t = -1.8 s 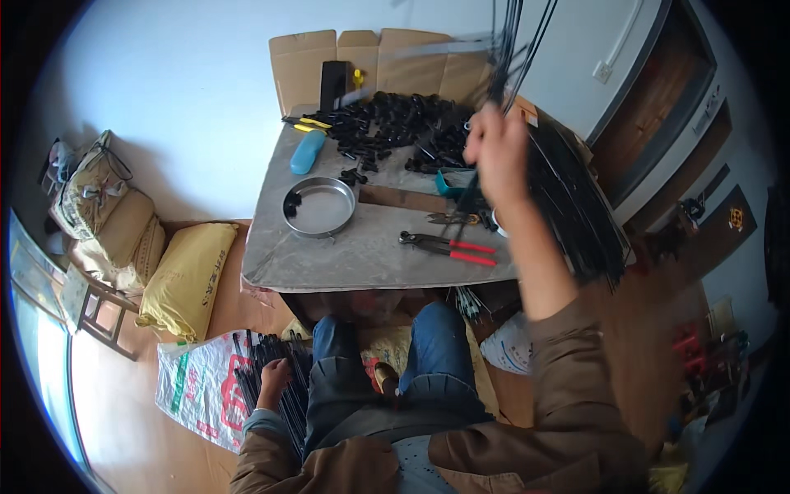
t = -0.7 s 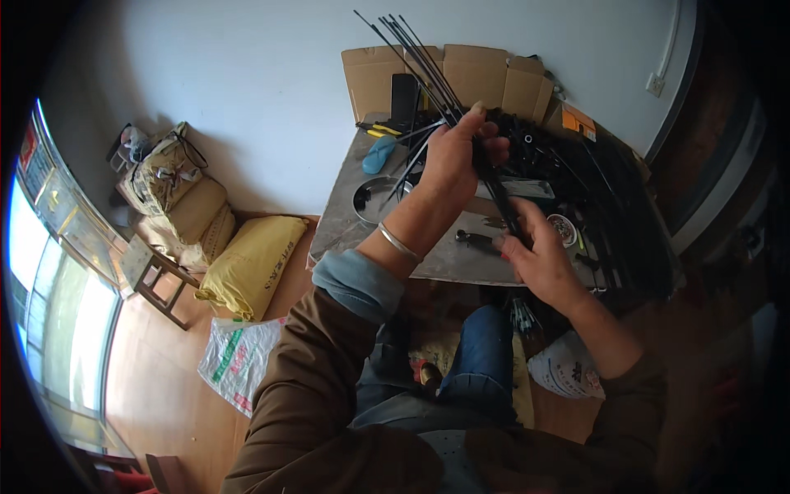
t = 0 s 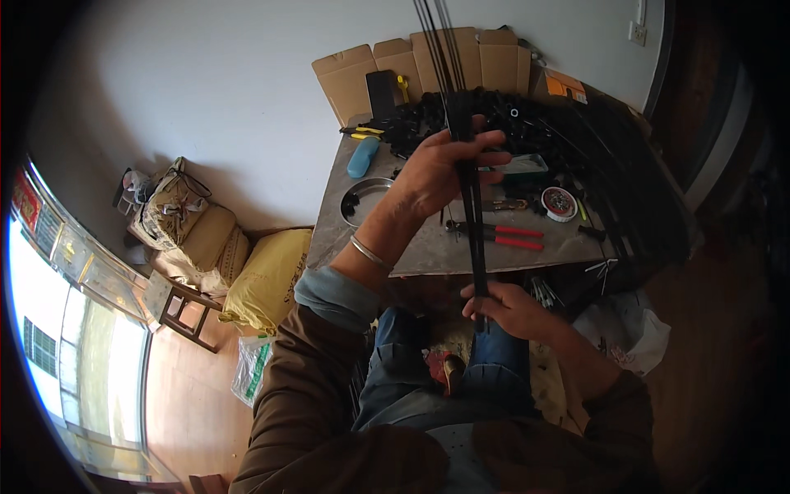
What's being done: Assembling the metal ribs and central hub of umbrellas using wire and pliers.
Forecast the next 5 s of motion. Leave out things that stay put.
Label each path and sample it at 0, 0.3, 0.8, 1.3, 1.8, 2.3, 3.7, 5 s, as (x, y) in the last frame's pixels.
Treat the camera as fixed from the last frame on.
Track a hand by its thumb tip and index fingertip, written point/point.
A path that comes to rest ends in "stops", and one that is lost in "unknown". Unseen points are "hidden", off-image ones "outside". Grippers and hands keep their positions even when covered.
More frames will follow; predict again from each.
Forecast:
bundle of black umbrella ribs: (467, 161) (478, 178) (444, 179) (439, 191) (446, 229) (460, 213) (441, 208) (451, 216)
left hand: (469, 127)/(486, 127) (486, 169)/(504, 168) (451, 162)/(471, 150) (446, 174)/(470, 164) (454, 245)/(467, 236) (466, 270)/(472, 261) (452, 192)/(465, 182) (466, 196)/(479, 186)
right hand: (478, 301)/(468, 294) (543, 143)/(522, 134) (492, 211)/(493, 202) (470, 225)/(471, 183) (470, 168)/(456, 135) (450, 165)/(431, 166) (484, 158)/(484, 159) (493, 173)/(484, 164)

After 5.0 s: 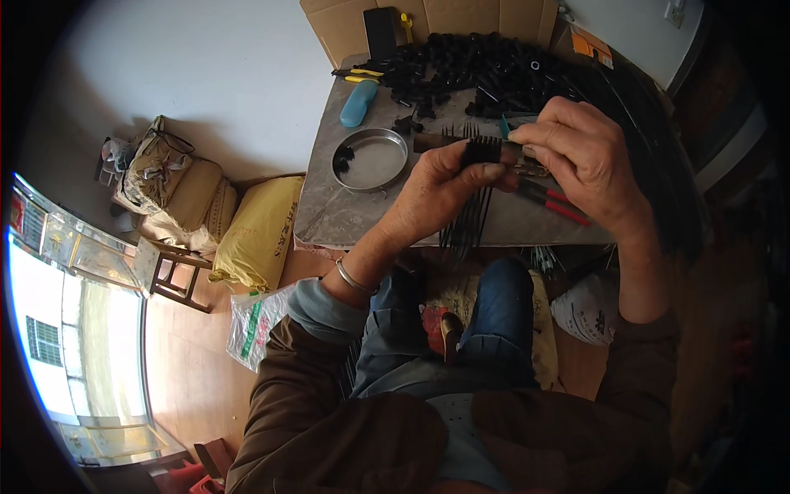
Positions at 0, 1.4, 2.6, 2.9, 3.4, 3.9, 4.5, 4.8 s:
thin metal wire: (504, 141) (491, 156) (491, 152) (486, 152) (483, 156) (481, 154) hidden hidden
left hand: (496, 170)/(511, 156) (490, 202)/(493, 165) (491, 200)/(493, 171) (486, 204)/(486, 168) (493, 207)/(481, 178) (494, 209)/(483, 182) (497, 218)/(495, 188) (480, 244)/(483, 191)
right hand: (535, 147)/(526, 135) (500, 167)/(504, 154) (506, 157)/(509, 150) (497, 159)/(504, 152) (495, 163)/(499, 159) (491, 159)/(503, 151) (462, 156)/(473, 142) (465, 133)/(470, 130)

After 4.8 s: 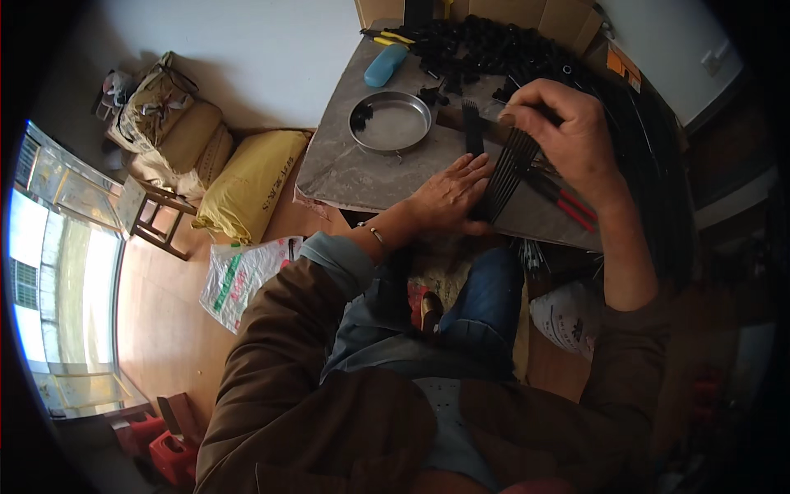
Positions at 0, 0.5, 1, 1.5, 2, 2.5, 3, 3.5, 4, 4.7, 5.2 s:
bundle of black umbrella ribs: (500, 185) (488, 188) (492, 184) (500, 203) (499, 211) (498, 212) (496, 212) (495, 212) (494, 212) hidden hidden
thin metal wire: hidden hidden hidden hidden (579, 135) (581, 128) (583, 121) (581, 118) (578, 115) hidden hidden
left hand: (486, 229)/(498, 177) (491, 232)/(486, 166) (487, 238)/(485, 168) (484, 242)/(489, 173) (482, 246)/(489, 175) unknown
right hand: (510, 113)/(514, 112) (542, 83)/(539, 84) (526, 102)/(527, 96) (563, 117)/(566, 118) (567, 129)/(568, 126) (571, 121)/(572, 118) (511, 121)/(506, 114) (512, 122)/(507, 115) (512, 121)/(508, 113) (505, 115)/(502, 107) (517, 120)/(513, 115)

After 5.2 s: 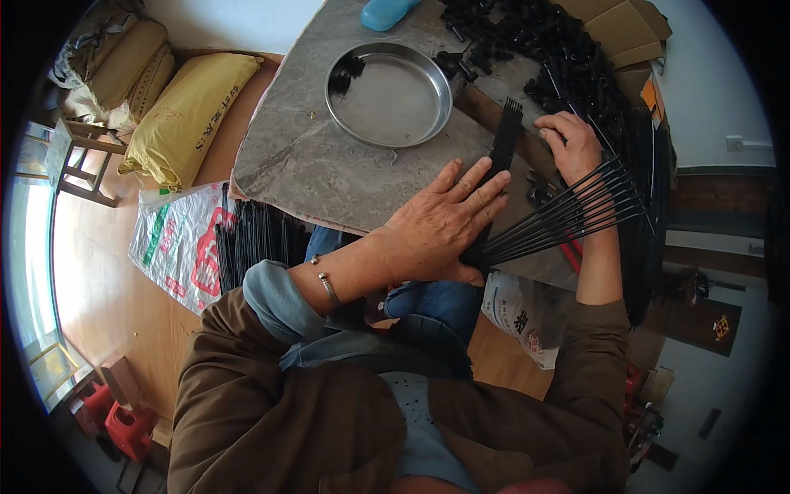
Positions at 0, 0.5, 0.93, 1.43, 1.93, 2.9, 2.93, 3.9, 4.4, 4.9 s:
bundle of black umbrella ribs: hidden hidden hidden (500, 247) (497, 254) (491, 267) (491, 268) (492, 266) (492, 265) (527, 221)
right hand: (547, 130)/(544, 121) (543, 121)/(540, 115) (552, 127)/(550, 118) (592, 128)/(592, 124) (602, 139)/(601, 135) (530, 123)/(523, 116) (530, 122)/(524, 115) (545, 131)/(542, 112) (550, 144)/(540, 125) (497, 332)/(452, 295)

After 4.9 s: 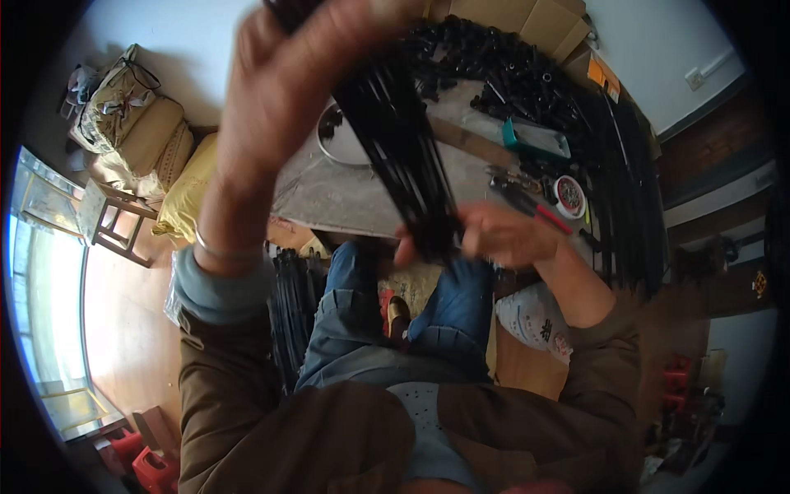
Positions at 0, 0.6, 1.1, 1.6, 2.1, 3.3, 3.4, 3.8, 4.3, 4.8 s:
bundle of black umbrella ribs: (395, 142) (423, 336) (465, 201) (385, 260) (450, 290) (434, 326) (435, 326) (435, 326) (436, 331) (450, 308)
thin metal wire: hidden hidden hidden (381, 242) (475, 276) (457, 261) (457, 263) (452, 261) hidden hidden
left hand: (383, 16)/outside (420, 340)/(407, 342) (468, 210)/(470, 225) (394, 300)/(406, 302) (468, 293)/(473, 297) (454, 279)/(459, 255) (454, 280)/(460, 259) (454, 277)/(466, 267) (443, 293)/(458, 275) (484, 134)/(473, 129)
right hand: (444, 255)/(411, 243) (441, 352)/(434, 348) (435, 324)/(423, 296) (385, 354)/(389, 350) (441, 330)/(434, 325) (493, 264)/(484, 258) (496, 255)/(487, 252) (483, 260)/(478, 262) (465, 319)/(451, 306) (448, 293)/(430, 282)

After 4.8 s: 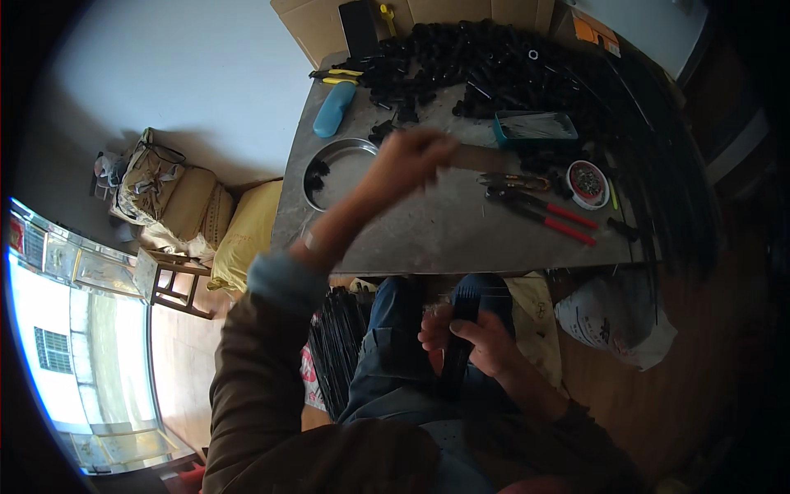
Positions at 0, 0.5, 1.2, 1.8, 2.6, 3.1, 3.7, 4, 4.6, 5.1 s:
bundle of black umbrella ribs: (459, 340) (473, 325) (470, 341) (434, 367) (429, 367) (443, 373) (427, 375) (442, 376) (437, 370) (437, 366)
black plastic umbrella hub: hidden hidden (454, 93) (380, 278) (496, 264) (493, 245) (388, 262) (395, 260) (392, 271) (394, 267)
left hand: (455, 150)/(451, 145) (457, 79)/(446, 79) (476, 112)/(483, 115) (404, 281)/(413, 268) (507, 286)/(517, 279) (508, 275)/(518, 264) (405, 269)/(410, 256) (416, 273)/(425, 254) (419, 282)/(424, 271) (417, 275)/(424, 268)
right hand: (455, 324)/(435, 315) (473, 312)/(456, 301) (476, 310)/(463, 302) (434, 326)/(424, 320) (422, 340)/(418, 332) (430, 340)/(426, 332) (418, 332)/(417, 334) (438, 330)/(432, 327) stops

